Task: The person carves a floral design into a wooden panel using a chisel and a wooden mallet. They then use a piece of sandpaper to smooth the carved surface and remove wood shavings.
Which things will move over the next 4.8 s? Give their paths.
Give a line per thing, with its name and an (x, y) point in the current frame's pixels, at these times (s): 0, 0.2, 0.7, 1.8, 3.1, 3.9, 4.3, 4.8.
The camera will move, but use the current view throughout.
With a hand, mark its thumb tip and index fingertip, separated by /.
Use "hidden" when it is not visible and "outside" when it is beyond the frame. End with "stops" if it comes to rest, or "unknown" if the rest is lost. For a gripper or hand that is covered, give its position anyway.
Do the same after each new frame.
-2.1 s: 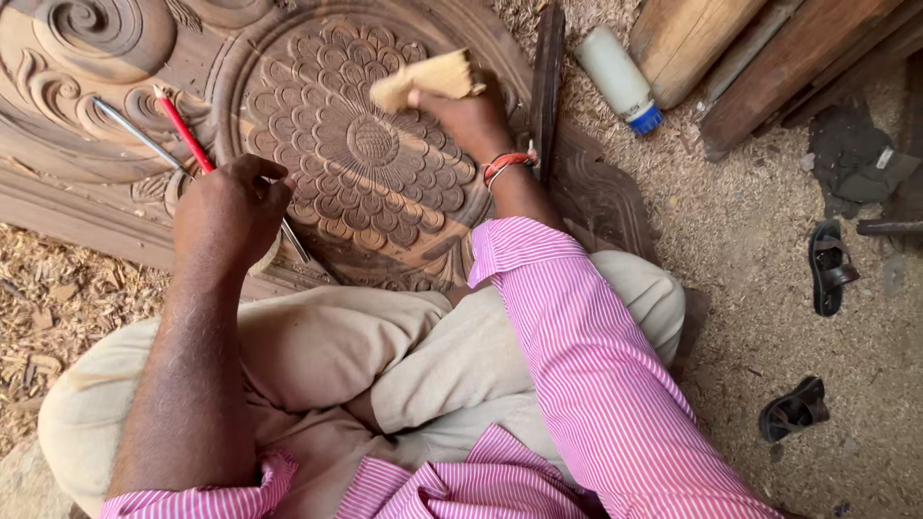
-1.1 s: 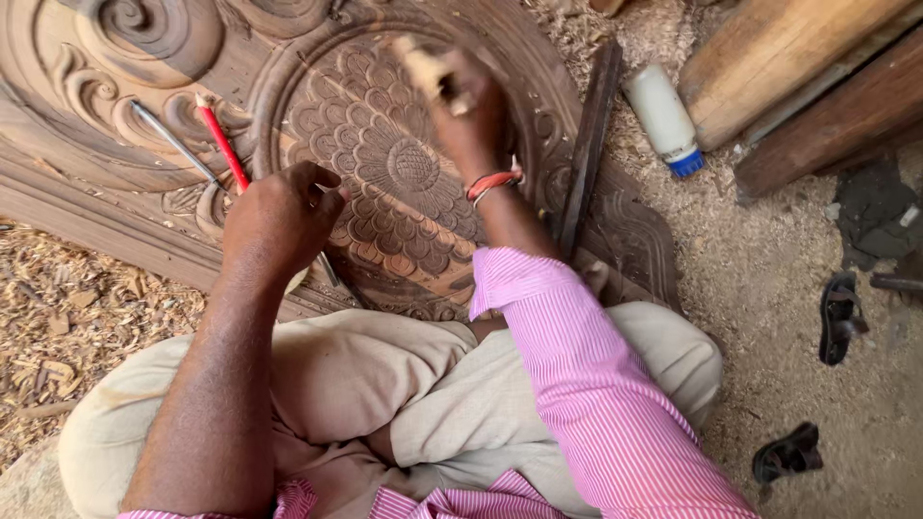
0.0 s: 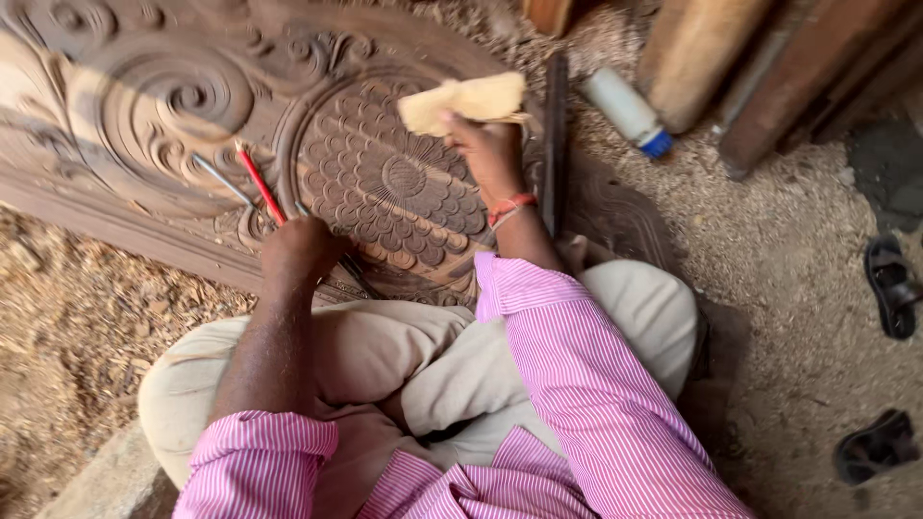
folded beige paper piece: (461, 102) (521, 116) (603, 129) (430, 142) (464, 227) (389, 227) (390, 196) (362, 228)
left hand: (351, 237)/(326, 251) (349, 223)/(336, 225) (472, 433)/(476, 421) (356, 327)/(354, 318) (386, 342)/(358, 295) (403, 349)/(390, 320) stops
right hand: (443, 118)/(446, 108) (505, 121)/(504, 120) (583, 130)/(588, 120) (420, 156)/(427, 137) (442, 238)/(447, 230) (393, 230)/(393, 216) (380, 209)/(381, 201) (356, 232)/(360, 218)

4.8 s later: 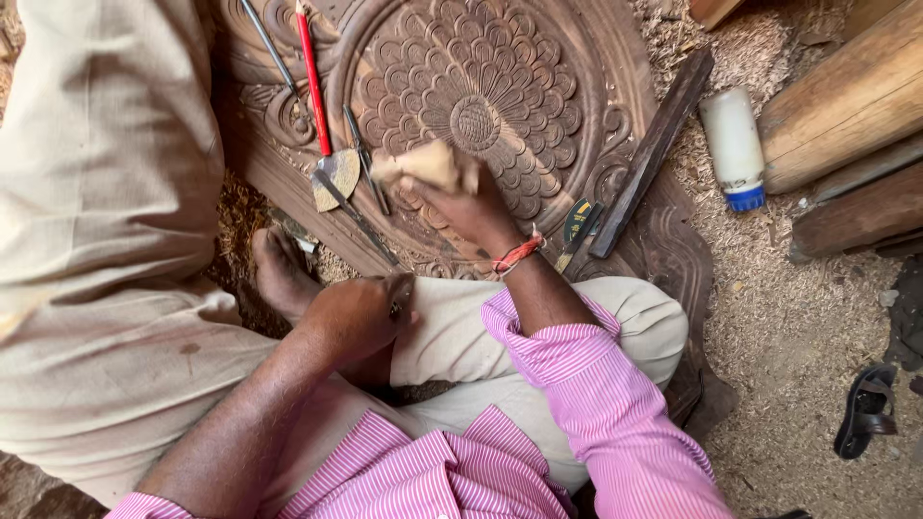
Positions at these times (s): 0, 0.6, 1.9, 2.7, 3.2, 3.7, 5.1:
folded beige paper piece: (423, 166) (495, 108) (510, 45) outside (645, 108) (633, 168) (587, 221)
metal divider compass: (365, 159) (365, 159) (365, 159) (365, 159) (365, 159) (365, 159) (320, 121)
left hand: (418, 314)/(405, 280) (415, 315)/(402, 280) (409, 311)/(403, 273) (418, 309)/(412, 274) (413, 298)/(408, 257) (402, 260)/(400, 201) (357, 228)/(344, 170)
right hand: (416, 169)/(424, 153) (470, 112)/(480, 103) (495, 59)/(502, 49) (598, 10)/outside (633, 121)/(647, 111) (612, 174)/(614, 174) (550, 227)/(557, 223)

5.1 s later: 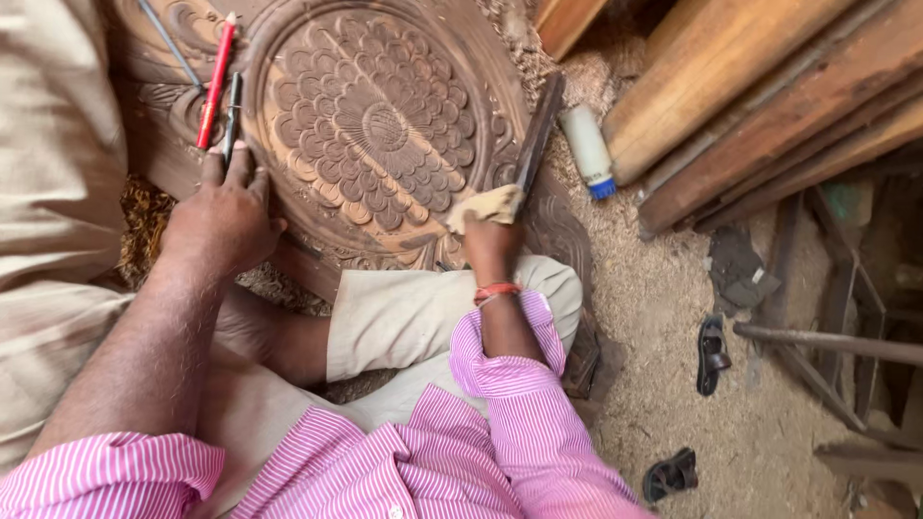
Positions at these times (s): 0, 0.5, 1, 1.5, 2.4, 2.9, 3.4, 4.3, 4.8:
folded beige paper piece: (486, 208) (415, 236) (384, 245) (369, 199) outside outside outside (281, 127) (292, 182)
metal divider compass: (232, 118) (224, 118) (229, 116) (218, 117) (190, 105) (185, 104) (186, 106) (186, 109) (192, 111)
left hand: (279, 220)/(260, 165) (273, 214)/(258, 168) (268, 209)/(256, 167) (244, 206)/(249, 176) (251, 189)/(233, 169) (249, 183)/(233, 166) (251, 187)/(239, 175) (231, 183)/(236, 185) (228, 192)/(229, 190)
right hand: (457, 215)/(461, 213) (413, 235)/(422, 227) (390, 248)/(388, 237) (354, 218)/(364, 212) outside (295, 1)/outside (271, 24)/(271, 33) (273, 153)/(279, 149) (281, 200)/(282, 174)

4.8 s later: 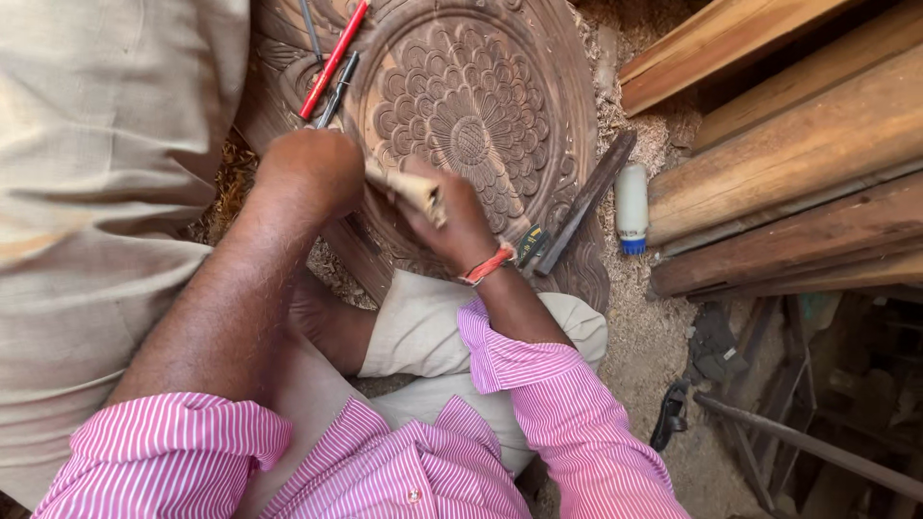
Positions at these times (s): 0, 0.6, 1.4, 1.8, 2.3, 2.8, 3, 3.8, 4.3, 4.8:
folded beige paper piece: (411, 190) (476, 254) (571, 231) (619, 219) (588, 189) (522, 159) (564, 148) (575, 118) (590, 231) (606, 250)
small dark sandpaper piece with green-yellow backing: (532, 241) (532, 241) (532, 241) (532, 241) (532, 241) (532, 241) (532, 241) (532, 241) (532, 241) (524, 210)
metal divider compass: (337, 91) (346, 95) (332, 90) (345, 88) (336, 92) (341, 82) (346, 88) (359, 98) (309, 75) (327, 98)
left hand: (338, 175)/(333, 171) (342, 167)/(335, 169) (349, 161)/(323, 164) (342, 172)/(360, 155) (336, 171)/(347, 160) (364, 156)/(331, 173) (371, 155)/(337, 156) (363, 167)/(344, 178) (325, 158)/(320, 145) (362, 207)/(353, 168)
right hand: (396, 205)/(401, 178) (455, 264)/(462, 248) (536, 246)/(538, 239) (591, 216)/(599, 212) (547, 191)/(553, 182) (507, 159)/(510, 146) (523, 147)/(529, 138) (536, 144)/(537, 130) (588, 232)/(602, 226) (522, 239)/(535, 209)

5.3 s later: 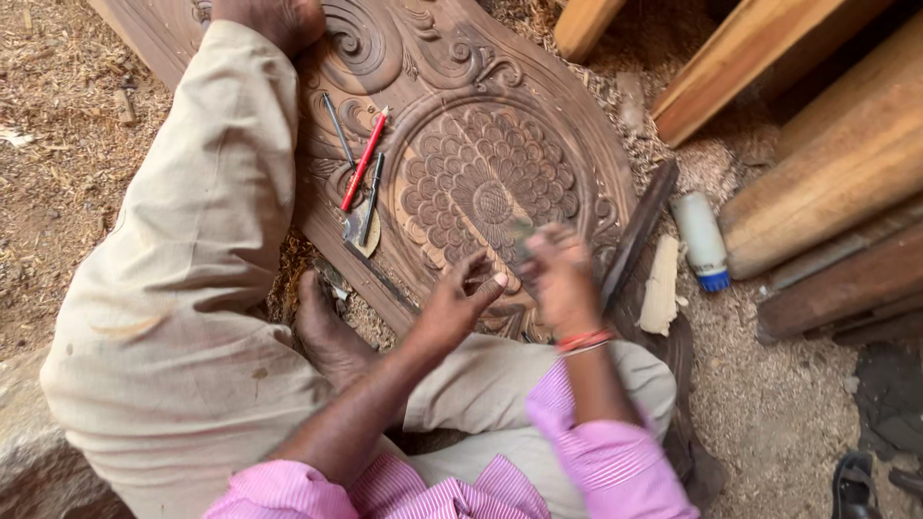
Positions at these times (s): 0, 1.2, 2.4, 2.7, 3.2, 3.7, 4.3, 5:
small dark sandpaper piece with green-yellow backing: (521, 234) hidden hidden hidden (357, 123) (375, 138) (371, 136) (366, 133)
left hand: (496, 280)/(481, 254) (455, 350)/(455, 330) (447, 368)/(456, 325) (452, 371)/(461, 329) (444, 370)/(457, 328) (449, 288)/(437, 248) (436, 280)/(433, 222) (438, 283)/(436, 224)
right hand: (537, 243)/(549, 230) (396, 135)/(386, 139) (397, 131)/(394, 141) (402, 132)/(398, 137) (409, 137)/(403, 142) (410, 145)/(411, 113) (397, 141)/(401, 128) (402, 136)/(411, 124)

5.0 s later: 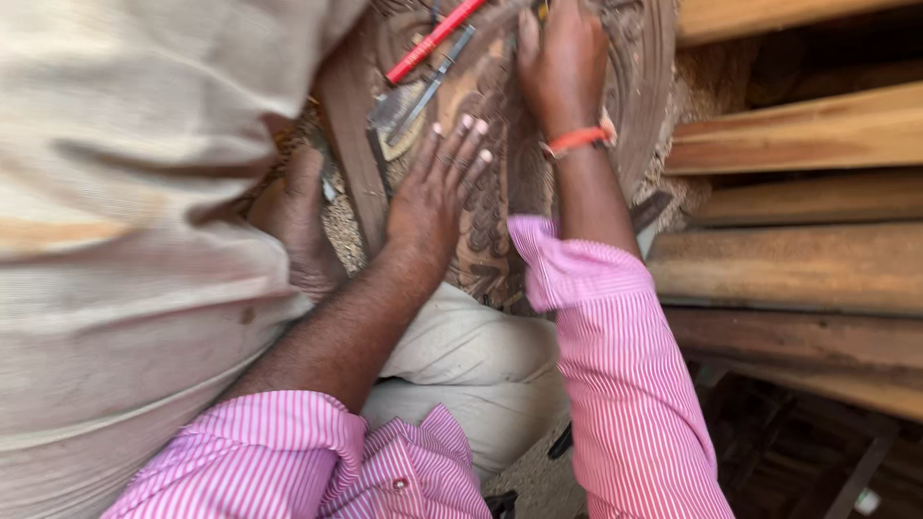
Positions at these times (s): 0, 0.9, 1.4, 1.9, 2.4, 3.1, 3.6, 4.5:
small dark sandpaper piece with green-yellow backing: (541, 10) (598, 4) outside outside outside outside outside outside
left hand: (454, 212)/(492, 150) (433, 213)/(465, 149) (432, 228)/(469, 176) outside (573, 3)/outside outside (550, 11)/(541, 2) outside
right hand: (525, 15)/(547, 12) (583, 1)/(593, 0) (442, 175)/(460, 138) (591, 177)/(576, 156) (579, 171)/(576, 155) (563, 164)/(567, 148) stops

